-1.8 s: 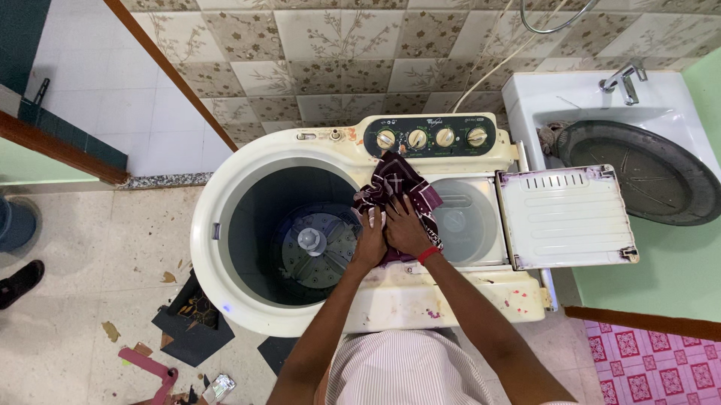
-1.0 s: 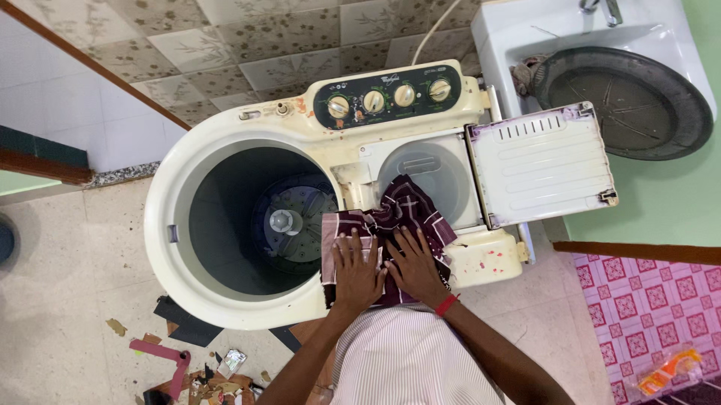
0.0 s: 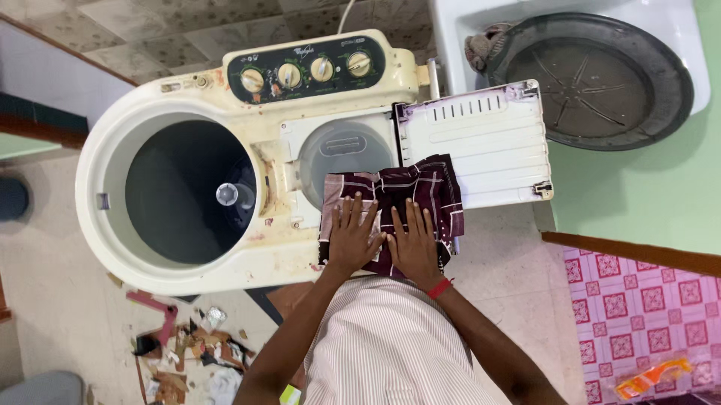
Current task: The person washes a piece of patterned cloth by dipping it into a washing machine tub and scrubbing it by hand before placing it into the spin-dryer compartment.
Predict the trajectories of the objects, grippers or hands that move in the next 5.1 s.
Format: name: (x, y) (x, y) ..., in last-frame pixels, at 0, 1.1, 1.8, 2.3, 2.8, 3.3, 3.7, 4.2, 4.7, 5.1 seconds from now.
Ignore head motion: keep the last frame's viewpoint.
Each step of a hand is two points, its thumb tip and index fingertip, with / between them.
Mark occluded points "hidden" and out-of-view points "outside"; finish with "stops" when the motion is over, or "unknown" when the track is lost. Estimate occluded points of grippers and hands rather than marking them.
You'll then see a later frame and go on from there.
maroon patterned cloth: (390, 216) (387, 230) (407, 256) (334, 232) (279, 262) (206, 257) (206, 247) (165, 255) (120, 245) (121, 245)
left hand: (384, 233)/(374, 200) (382, 252)/(373, 213) (396, 269)/(388, 230) (322, 246)/(301, 222) (274, 275)/(249, 247) (196, 275)/(178, 260) (197, 268)/(180, 249) (150, 260)/(140, 241) (103, 248)/(105, 229) (102, 244)/(103, 221)
right hand: (388, 235)/(396, 207) (385, 247)/(405, 218) (402, 265)/(430, 237) (327, 249)/(336, 217) (279, 275)/(286, 246) (206, 280)/(206, 249) (208, 280)/(196, 244) (158, 279)/(162, 243) (114, 259)/(138, 233) (118, 263)/(145, 233)

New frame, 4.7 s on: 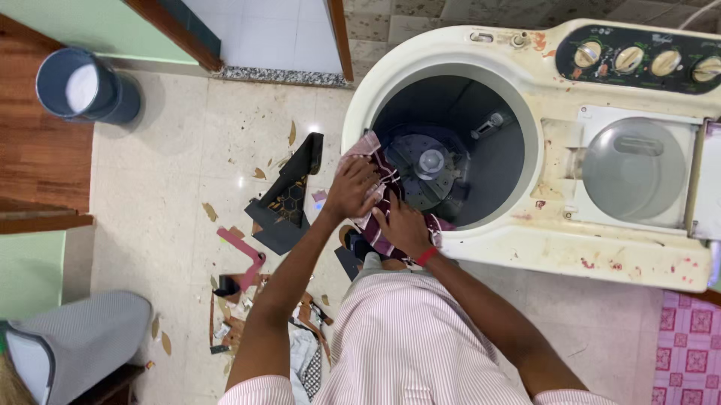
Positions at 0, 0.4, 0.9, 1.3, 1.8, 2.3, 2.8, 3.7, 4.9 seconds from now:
maroon patterned cloth: (385, 198) (385, 199) (361, 154) (394, 76) (357, 143) (354, 137) (443, 243) (553, 222) (543, 98)
left hand: (377, 198)/(376, 178) (375, 193)/(378, 170) (361, 138)/(367, 107) (391, 60)/(410, 32) (350, 139)/(365, 107) (357, 124)/(368, 117) (425, 232)/(407, 234) (516, 238)/(520, 206) (520, 103)/(528, 71)
right hand: (375, 211)/(393, 189) (379, 217)/(394, 190) (357, 161)/(374, 146) (388, 77)/(418, 76) (353, 161)/(378, 155) (350, 145)/(363, 146) (428, 243)/(443, 237) (523, 231)/(551, 210) (525, 114)/(557, 89)

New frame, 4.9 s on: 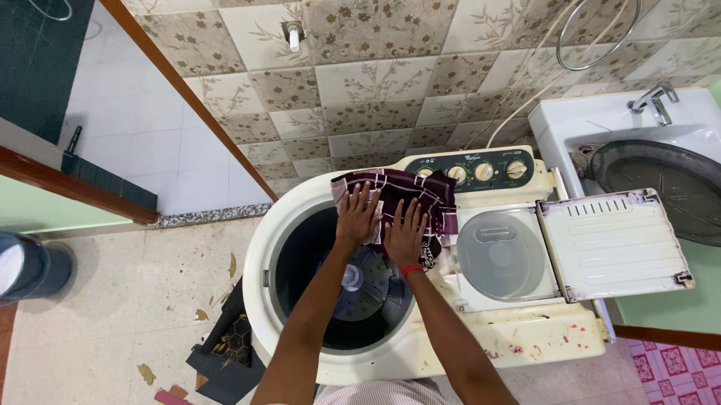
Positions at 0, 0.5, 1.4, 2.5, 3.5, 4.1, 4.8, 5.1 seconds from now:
maroon patterned cloth: (397, 208) (299, 205) (276, 268) (472, 345) (505, 314) (504, 293) (470, 266) (453, 249)
left hand: (382, 215)/(379, 191) (285, 232)/(273, 206) (281, 305)/(253, 283) (455, 384)/(458, 342) (480, 338)/(471, 296) (492, 321)/(474, 289) (471, 301)/(443, 278) (462, 277)/(432, 264)
right hand: (388, 223)/(403, 200) (295, 225)/(291, 199) (272, 296)/(264, 270) (470, 358)/(485, 335) (489, 318)/(502, 295) (491, 307)/(497, 278) (464, 285)/(450, 265) (444, 265)/(429, 250)

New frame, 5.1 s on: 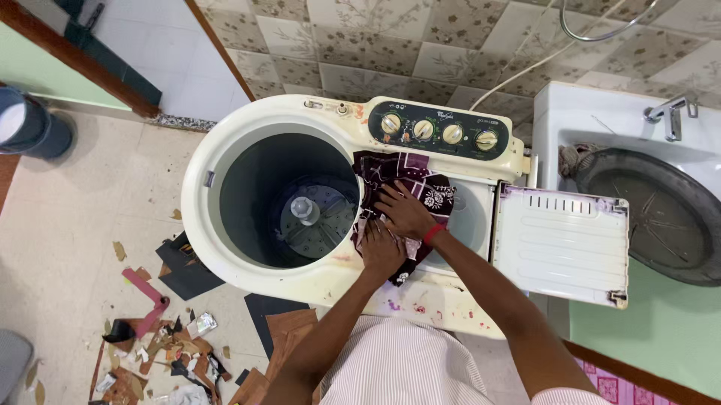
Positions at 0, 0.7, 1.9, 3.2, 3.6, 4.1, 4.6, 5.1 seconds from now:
maroon patterned cloth: (401, 209) (434, 244) (477, 200) (400, 241) (397, 221) (414, 224) (409, 184) (416, 246)
left hand: (401, 239)/(377, 218) (418, 274)/(407, 242) (453, 214)/(460, 185) (394, 279)/(371, 247) (399, 256)/(372, 229) (392, 251)/(379, 222) (384, 197)/(376, 173) (392, 274)/(384, 243)
right hand: (385, 221)/(377, 203) (419, 258)/(427, 229) (458, 203)/(477, 182) (384, 257)/(378, 236) (381, 235)/(376, 215) (390, 228)/(402, 203) (383, 185)/(396, 161) (391, 253)/(410, 227)

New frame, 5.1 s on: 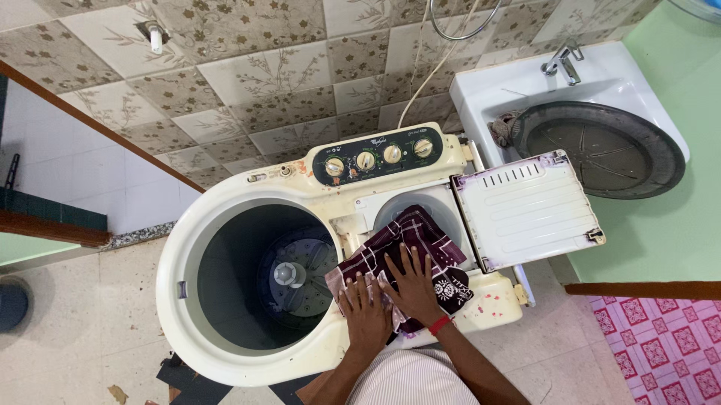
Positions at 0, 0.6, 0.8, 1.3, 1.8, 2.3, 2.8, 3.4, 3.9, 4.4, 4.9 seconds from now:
maroon patterned cloth: (401, 268) (387, 219) (394, 254) (372, 213) (414, 242) (436, 206) (440, 274) (353, 315) (347, 305) (349, 305) (361, 297)
transparent round spin-dryer lid: (417, 214) (417, 214) (417, 214) (417, 214) (417, 214) (417, 214) (417, 214) (417, 214) (408, 229) (414, 229) (491, 212)
left hand: (390, 302)/(372, 277) (370, 246)/(355, 226) (379, 285)/(361, 265) (359, 236)/(347, 218) (395, 260)/(389, 233) (419, 220)/(415, 197) (431, 298)/(415, 275) (341, 338)/(327, 305) (336, 333)/(321, 301) (337, 335)/(321, 300) (347, 326)/(334, 291)
right hand: (381, 283)/(389, 253) (369, 236)/(371, 211) (379, 275)/(379, 245) (358, 230)/(357, 208) (397, 258)/(407, 229) (424, 220)/(431, 195) (434, 295)/(431, 269) (366, 269)/(360, 265) (361, 262)/(365, 249) (362, 263)/(364, 246) (501, 217)/(514, 196)

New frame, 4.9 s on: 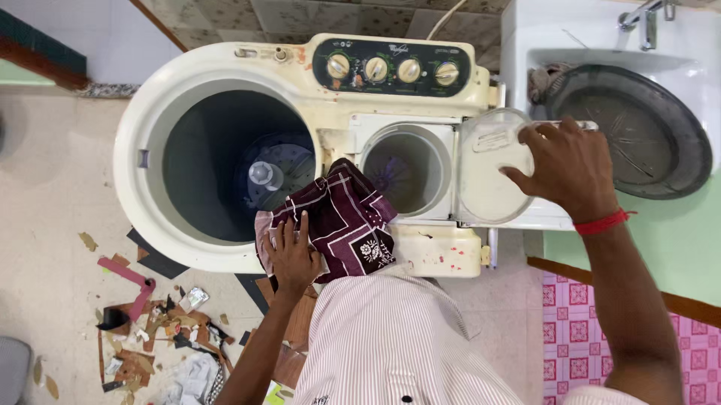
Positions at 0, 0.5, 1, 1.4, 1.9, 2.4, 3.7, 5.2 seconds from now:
maroon patterned cloth: (331, 225) (354, 219) (391, 238) (427, 230) (358, 214) (429, 219) (570, 175) (525, 185)
transparent round spin-dryer lid: (496, 164) (516, 163) stops
left hand: (311, 250)/(303, 213) (336, 245)/(331, 209) (375, 257)/(378, 221) (414, 243)/(415, 209) (350, 220)/(345, 187) (421, 234)/(416, 203) (515, 144)/(508, 111) (501, 182)/(502, 156)
right hand: (505, 173)/(528, 151) (444, 238)/(455, 224) (449, 231)/(454, 215) (426, 232)/(429, 214) (351, 211)/(358, 185) (422, 220)/(429, 204) (596, 187)/(625, 169) (516, 190)/(544, 174)

